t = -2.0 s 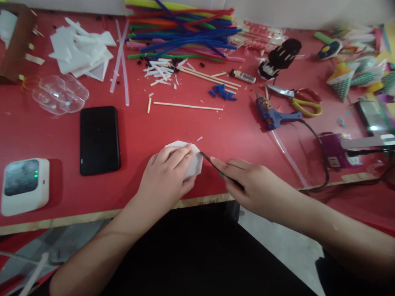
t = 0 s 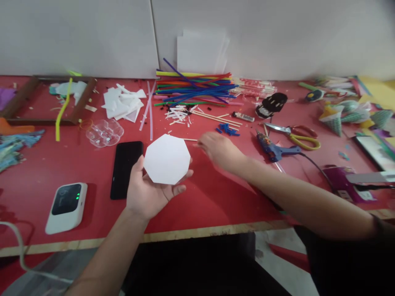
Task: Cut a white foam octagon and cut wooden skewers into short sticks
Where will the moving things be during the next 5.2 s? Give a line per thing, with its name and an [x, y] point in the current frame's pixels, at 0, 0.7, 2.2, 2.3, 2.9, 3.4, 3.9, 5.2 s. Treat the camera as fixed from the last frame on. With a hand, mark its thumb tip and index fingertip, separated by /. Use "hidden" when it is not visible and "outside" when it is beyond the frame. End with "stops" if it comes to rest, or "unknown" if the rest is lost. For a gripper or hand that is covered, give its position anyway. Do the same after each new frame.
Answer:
white foam octagon: [167, 160] [194, 172] [188, 158] [190, 159] [187, 164] [193, 154] [191, 161] [192, 185]
black and green utility knife: [272, 200] [272, 200] [272, 200] [272, 200] [272, 200] [272, 200] [272, 200] [236, 193]
left hand: [147, 156]/[174, 150] [172, 157]/[191, 163] [170, 166]/[168, 151] [176, 169]/[170, 151] [174, 164]/[170, 157] [150, 119]/[145, 128] [189, 156]/[185, 144] [199, 201]/[193, 178]
right hand: [202, 144]/[198, 148] [205, 156]/[202, 148] [211, 159]/[204, 146] [212, 158]/[206, 146] [208, 162]/[203, 153] [215, 154]/[210, 146] [213, 154]/[207, 151] [231, 195]/[222, 180]

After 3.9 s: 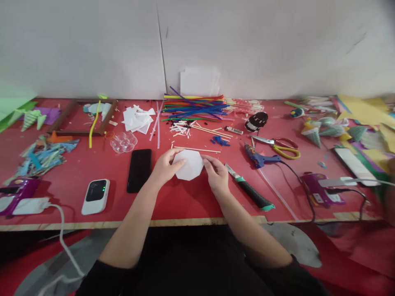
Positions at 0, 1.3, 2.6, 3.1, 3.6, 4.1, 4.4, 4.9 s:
white foam octagon: [188, 164] [188, 183] [192, 183] [192, 183] [192, 183] [192, 183] [191, 183] [181, 174]
black and green utility knife: [249, 189] [221, 190] [212, 191] [212, 192] [211, 191] [217, 197] [224, 205] [228, 200]
left hand: [186, 160]/[184, 152] [194, 196]/[189, 177] [194, 192]/[195, 180] [194, 192]/[195, 180] [193, 191]/[196, 181] [194, 191]/[195, 181] [195, 191]/[196, 181] [187, 193]/[173, 172]
right hand: [205, 159]/[201, 157] [219, 192]/[213, 181] [211, 191]/[198, 179] [211, 192]/[198, 179] [210, 190]/[196, 177] [216, 197]/[200, 183] [222, 205]/[207, 189] [225, 199]/[215, 182]

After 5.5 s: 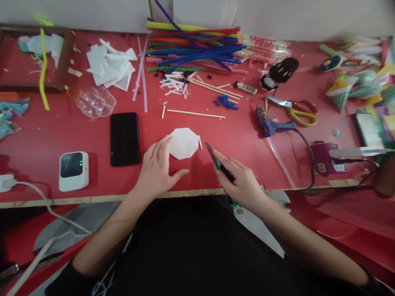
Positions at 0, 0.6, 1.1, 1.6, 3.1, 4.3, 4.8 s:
white foam octagon: [183, 143] [179, 143] [172, 137] [172, 137] [179, 153] [178, 153] [182, 154]
black and green utility knife: [226, 173] [225, 170] [225, 170] [224, 171] [225, 171] [226, 172] [217, 168]
left hand: [187, 170]/[172, 138] [186, 158]/[165, 128] [151, 136]/[180, 133] [156, 138]/[182, 135] [173, 171]/[186, 164] [179, 169]/[166, 139] [193, 175]/[181, 148]
right hand: [220, 170]/[211, 152] [221, 169]/[214, 151] [219, 161]/[218, 144] [218, 161]/[217, 144] [219, 161]/[218, 144] [221, 166]/[215, 149] [211, 165]/[203, 148]

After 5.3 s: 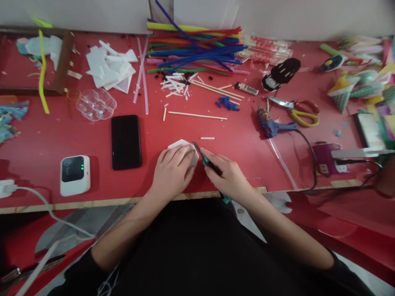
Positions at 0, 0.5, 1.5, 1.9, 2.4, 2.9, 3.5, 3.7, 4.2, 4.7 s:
black and green utility knife: [214, 168] [214, 168] [216, 175] [224, 188] [231, 175] [216, 167] [212, 168] [210, 169] [213, 170] [217, 179]
left hand: [192, 166]/[194, 152] [192, 165]/[194, 149] [195, 164]/[195, 149] [195, 166]/[193, 148] [191, 169]/[180, 146] [195, 166]/[196, 151] stops
right hand: [208, 167]/[199, 149] [208, 168]/[198, 150] [214, 174]/[200, 156] [217, 185]/[206, 164] [221, 169]/[214, 149] [211, 164]/[201, 146] [210, 166]/[200, 148] [210, 166]/[200, 148] [211, 166]/[199, 148] [217, 176]/[205, 156]

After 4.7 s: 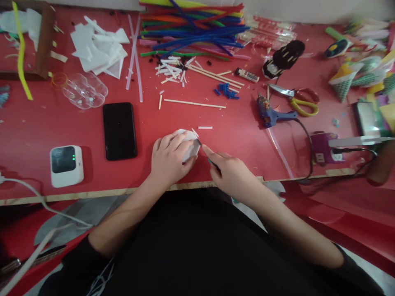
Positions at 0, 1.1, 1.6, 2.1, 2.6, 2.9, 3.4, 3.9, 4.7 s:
white foam octagon: [187, 145] [185, 144] [182, 151] [184, 152] [183, 152] [175, 137] [164, 134] [163, 129] [173, 136]
black and green utility knife: [215, 166] [236, 158] [222, 166] [217, 163] [231, 155] [240, 142] [244, 138] stops
left hand: [194, 155]/[193, 143] [192, 165]/[173, 124] [192, 178]/[173, 132] [186, 167]/[181, 134] [189, 172]/[173, 135] [161, 141]/[174, 127] [144, 138]/[167, 124] [142, 124]/[168, 120] [188, 156]/[165, 123]
right hand: [215, 166]/[203, 146] [228, 158]/[219, 139] [215, 164]/[204, 145] [209, 162]/[201, 142] [223, 151]/[219, 133] [232, 141]/[233, 127] [195, 138]/[202, 121] [200, 135]/[194, 135] [209, 91]/[206, 95]

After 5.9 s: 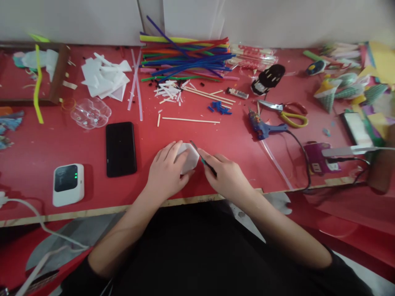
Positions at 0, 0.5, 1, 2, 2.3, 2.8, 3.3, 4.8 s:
white foam octagon: [187, 157] [186, 157] [186, 157] [185, 158] [168, 151] [163, 149] [168, 147] [182, 150]
black and green utility knife: [210, 169] [207, 169] [207, 166] [242, 175] [246, 160] [242, 155] [236, 150] [236, 150]
white foam sliver: hidden hidden hidden [210, 161] [210, 161] [191, 124] hidden hidden
left hand: [190, 170]/[191, 151] [190, 168]/[191, 150] [190, 168]/[191, 150] [193, 171]/[192, 151] [151, 146]/[173, 135] [141, 143]/[163, 132] [150, 141]/[167, 135] [183, 171]/[169, 138]
right hand: [208, 166]/[199, 150] [208, 167]/[196, 152] [208, 164]/[194, 150] [236, 171]/[230, 156] [234, 158]/[234, 148] [193, 124]/[195, 128] [184, 115]/[182, 119] [190, 167]/[201, 141]

